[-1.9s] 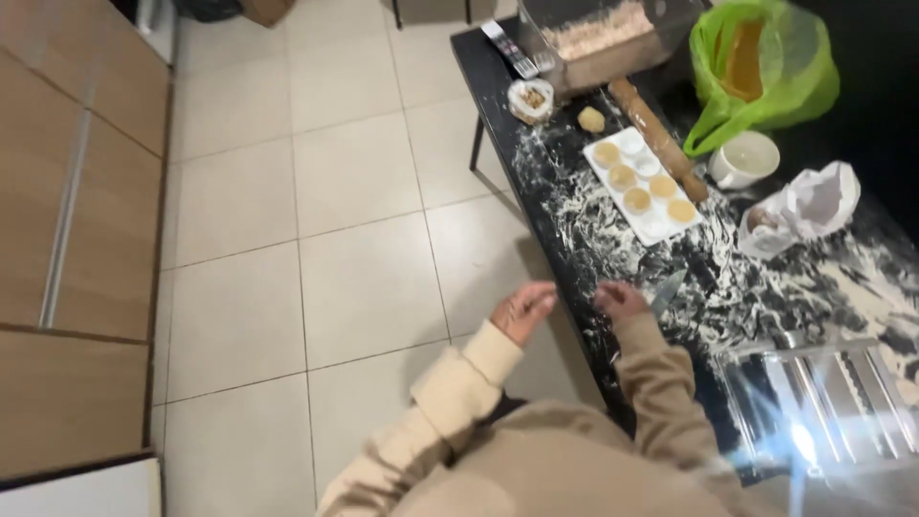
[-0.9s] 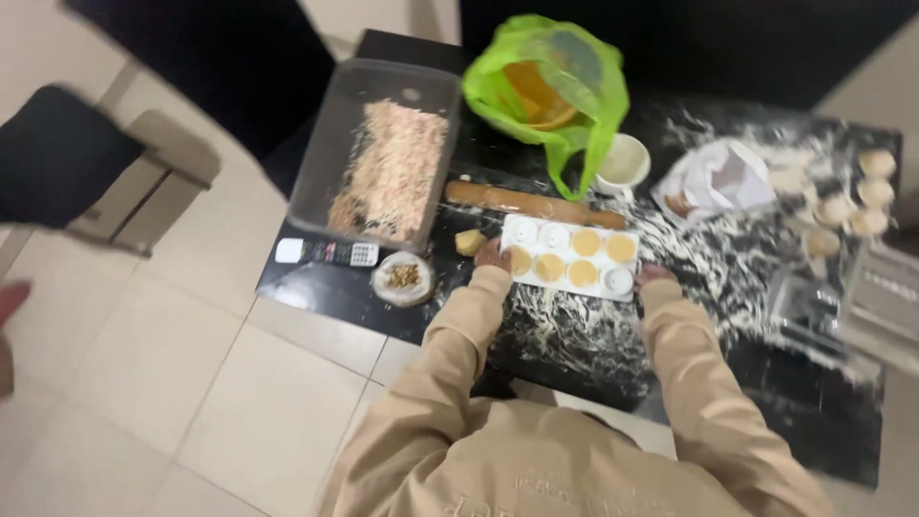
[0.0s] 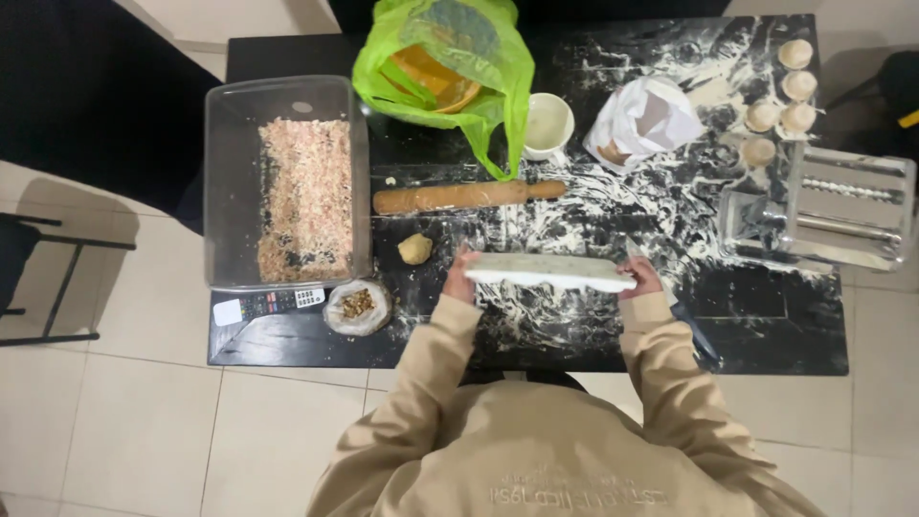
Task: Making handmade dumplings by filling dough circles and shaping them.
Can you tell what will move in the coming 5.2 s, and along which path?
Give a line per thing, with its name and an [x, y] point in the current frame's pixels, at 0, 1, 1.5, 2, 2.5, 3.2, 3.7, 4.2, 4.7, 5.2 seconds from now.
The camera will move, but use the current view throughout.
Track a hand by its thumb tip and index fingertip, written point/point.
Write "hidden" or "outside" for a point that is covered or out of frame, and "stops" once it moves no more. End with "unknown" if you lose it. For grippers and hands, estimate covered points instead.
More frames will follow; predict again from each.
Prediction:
white plastic dumpling mold: [549, 271] [524, 258] [525, 240] [532, 246] [544, 264] [550, 258] [551, 264] [557, 261] [562, 271] [567, 274]
blue-handled kitchen knife: [692, 327] [692, 327] [634, 232] [631, 234] [689, 263] [649, 284] [644, 273] [653, 278] [624, 319] [611, 309]
left hand: [464, 250]/[478, 248] [458, 261]/[449, 265] [448, 242]/[447, 251] [460, 247]/[463, 263] [480, 262]/[480, 273] [485, 257]/[486, 268] [488, 259]/[488, 271] [491, 259]/[492, 271] [495, 265]/[494, 272] [496, 267]/[497, 275]
right hand: [616, 279]/[629, 264] [597, 252]/[602, 249] [633, 240]/[641, 224] [628, 244]/[640, 243] [706, 269]/[713, 268] [655, 344]/[654, 339] [646, 312]/[646, 317] [656, 326]/[654, 329] [634, 347]/[630, 340] [636, 354]/[634, 347]

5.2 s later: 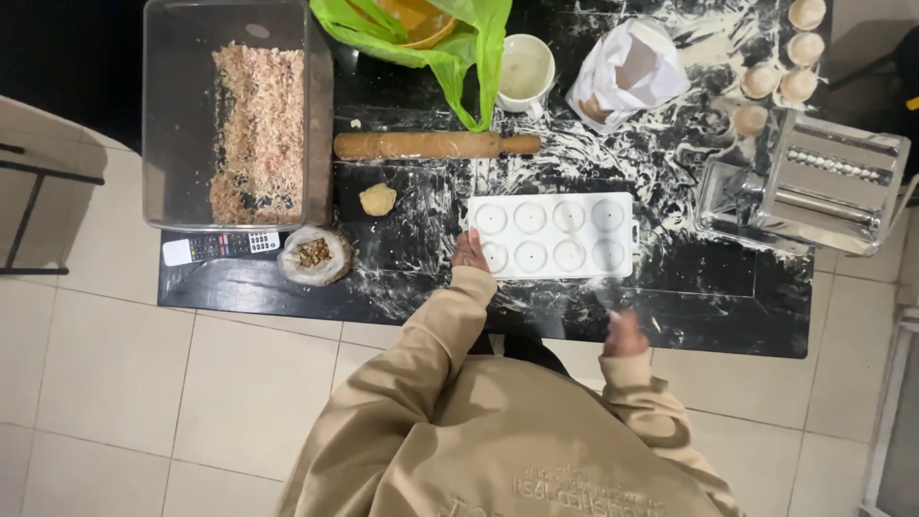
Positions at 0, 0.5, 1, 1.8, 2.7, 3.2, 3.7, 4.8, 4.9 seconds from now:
white plastic dumpling mold: [551, 236] [554, 241] [553, 241] [547, 248] [528, 241] [582, 221] [584, 219] [569, 179] [575, 174]
blue-handled kitchen knife: [593, 273] [619, 260] [602, 256] [642, 261] [637, 250] [625, 254] [666, 272] [655, 241] [663, 242]
left hand: [474, 231]/[476, 239] [475, 233]/[480, 239] [477, 237]/[479, 242] [467, 244]/[462, 243] [445, 236]/[451, 243] [513, 214]/[510, 222] [503, 216]/[509, 221] [489, 182]/[490, 192] [491, 177]/[490, 184]
right hand: [615, 320]/[613, 313] [627, 318]/[626, 311] [617, 314]/[616, 308] [648, 324]/[646, 324] [648, 308]/[645, 308] [635, 311]/[635, 306] [648, 329]/[652, 326] [655, 306]/[658, 302] [660, 307]/[664, 303]

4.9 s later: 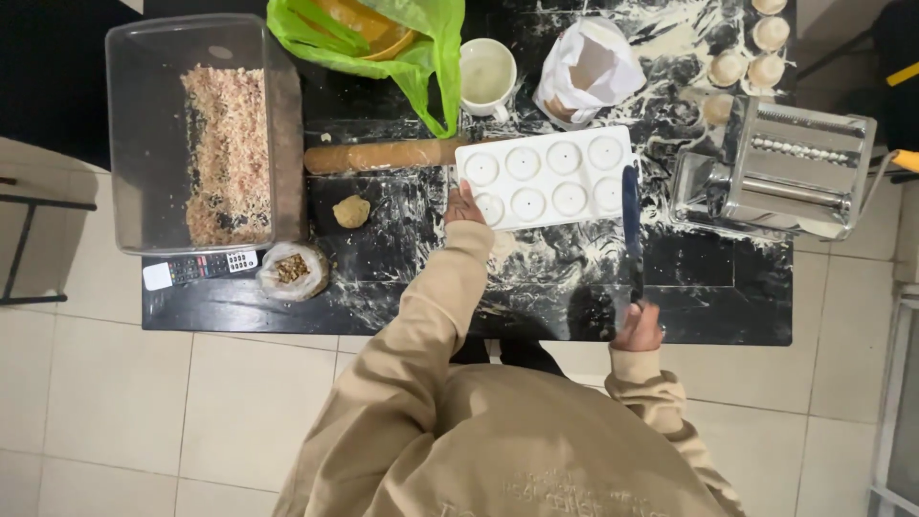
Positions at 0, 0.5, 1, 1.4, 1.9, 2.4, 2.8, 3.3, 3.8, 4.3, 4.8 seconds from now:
white plastic dumpling mold: [546, 178] [575, 213] [563, 225] [549, 229] [543, 230] [538, 238] [443, 184] [428, 228] [415, 283] [400, 290] [399, 283]
blue-handled kitchen knife: [633, 241] [637, 275] [642, 303] [588, 297] [642, 292] [648, 261] [685, 251] [648, 246] [638, 247] stops
round dumpling: hidden hidden hidden hidden hidden hidden [547, 233] [547, 233] [547, 233] [514, 258] [508, 270]
left hand: [463, 184]/[464, 191] [497, 206]/[496, 211] [486, 221]/[487, 228] [476, 227]/[478, 233] [466, 232]/[467, 231] [458, 236]/[467, 239] [365, 225]/[379, 217] [350, 264]/[360, 256] [335, 290]/[352, 291] [323, 296]/[336, 296] [321, 292]/[337, 289]
right hand: [633, 306]/[637, 302] [630, 336]/[631, 327] [631, 361]/[638, 357] [611, 364]/[613, 351] [637, 353]/[638, 350] [650, 324]/[643, 325] [683, 314]/[677, 320] [659, 292]/[650, 300] [565, 259]/[579, 244] [535, 276]/[544, 256] [535, 290]/[542, 265]

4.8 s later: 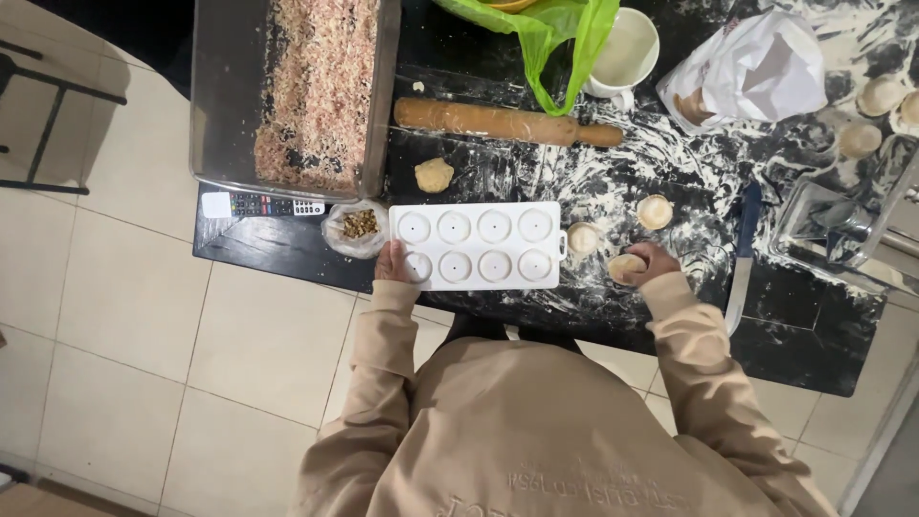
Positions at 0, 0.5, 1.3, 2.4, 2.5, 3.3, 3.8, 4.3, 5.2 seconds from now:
round dumpling: [626, 267] [648, 269] [604, 327] [727, 354] [738, 351] [841, 355] [809, 345] [658, 301] [681, 357]
left hand: [395, 243]/[410, 241] [386, 239]/[400, 236] [559, 285]/[577, 293] [643, 303]/[641, 278] [648, 299]/[647, 276] [728, 304]/[723, 270] [691, 286]/[703, 265] [576, 270]/[590, 235] [598, 314]/[618, 269]
right hand: [618, 277]/[631, 251] [631, 274]/[643, 261] [593, 315]/[590, 316] [677, 302]/[663, 277] [685, 307]/[669, 281] [706, 286]/[687, 266] [662, 274]/[655, 253] [605, 245]/[597, 227] [608, 289]/[606, 270]

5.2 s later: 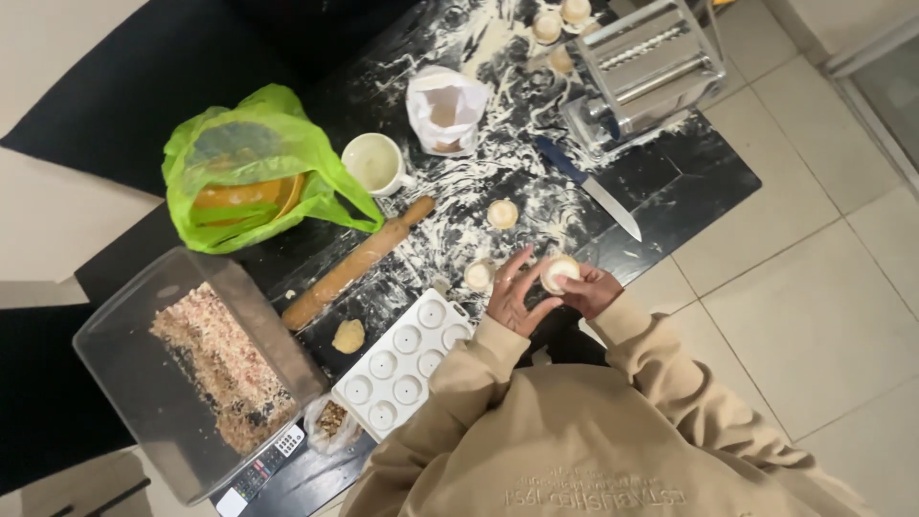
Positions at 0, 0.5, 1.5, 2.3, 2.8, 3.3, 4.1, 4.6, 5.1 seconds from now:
round dumpling: [560, 274] [652, 295] [853, 343] [893, 124] outside outside [589, 72] [502, 14] [502, 14]
left hand: [555, 298]/[537, 256] [708, 310]/[717, 266] outside outside outside outside outside outside outside
right hand: [562, 275]/[552, 264] [687, 285]/[667, 277] outside outside outside outside [618, 33]/[607, 38] [589, 38]/[583, 30] [638, 7]/[620, 13]

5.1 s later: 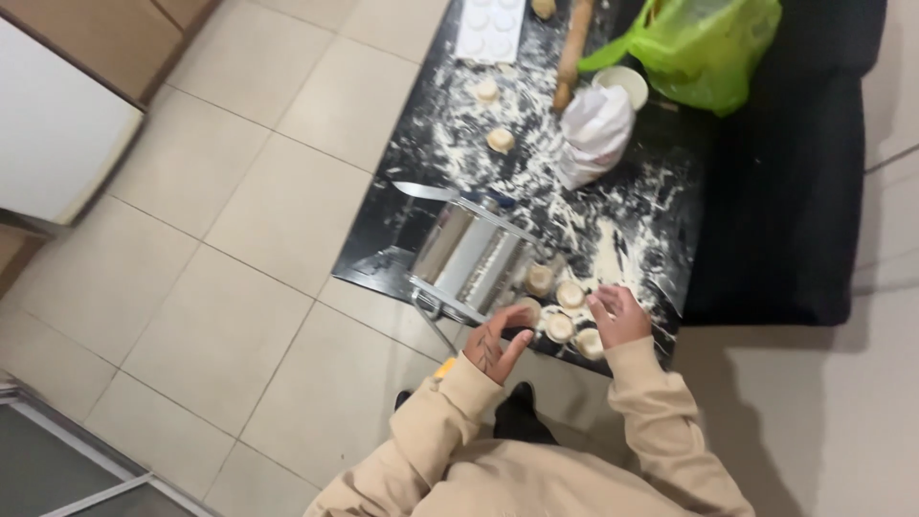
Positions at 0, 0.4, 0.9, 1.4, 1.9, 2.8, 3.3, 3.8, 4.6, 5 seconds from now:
blue-handled kitchen knife: [452, 195] [452, 195] [452, 195] [452, 195] [452, 195] [452, 195] [534, 195] [531, 175] [534, 170] [504, 164]
round dumpling: [485, 90] [485, 90] [485, 90] [485, 90] [485, 90] [485, 90] [485, 90] [485, 90] [562, 125] hidden
round dumpling: [500, 139] [500, 139] [500, 139] [500, 139] [500, 139] [500, 139] [500, 139] [500, 139] [500, 139] [556, 126]
left hand: [528, 335]/[524, 308] [370, 337]/[371, 313] [213, 338]/[216, 320] [174, 254]/[178, 242] [185, 129]/[192, 119] [336, 50]/[350, 49] [428, 18]/[441, 20] [502, 15]/[513, 20] [563, 96]/[574, 97] [557, 134]/[581, 128]
right hand: [591, 300]/[599, 290] [455, 287]/[467, 274] [265, 308]/[276, 282] [206, 226]/[215, 203] [227, 115]/[241, 101] [439, 142]/[439, 126] [546, 190]/[550, 185] [543, 170]/[551, 159] [503, 162]/[518, 171] [478, 160]/[494, 170]

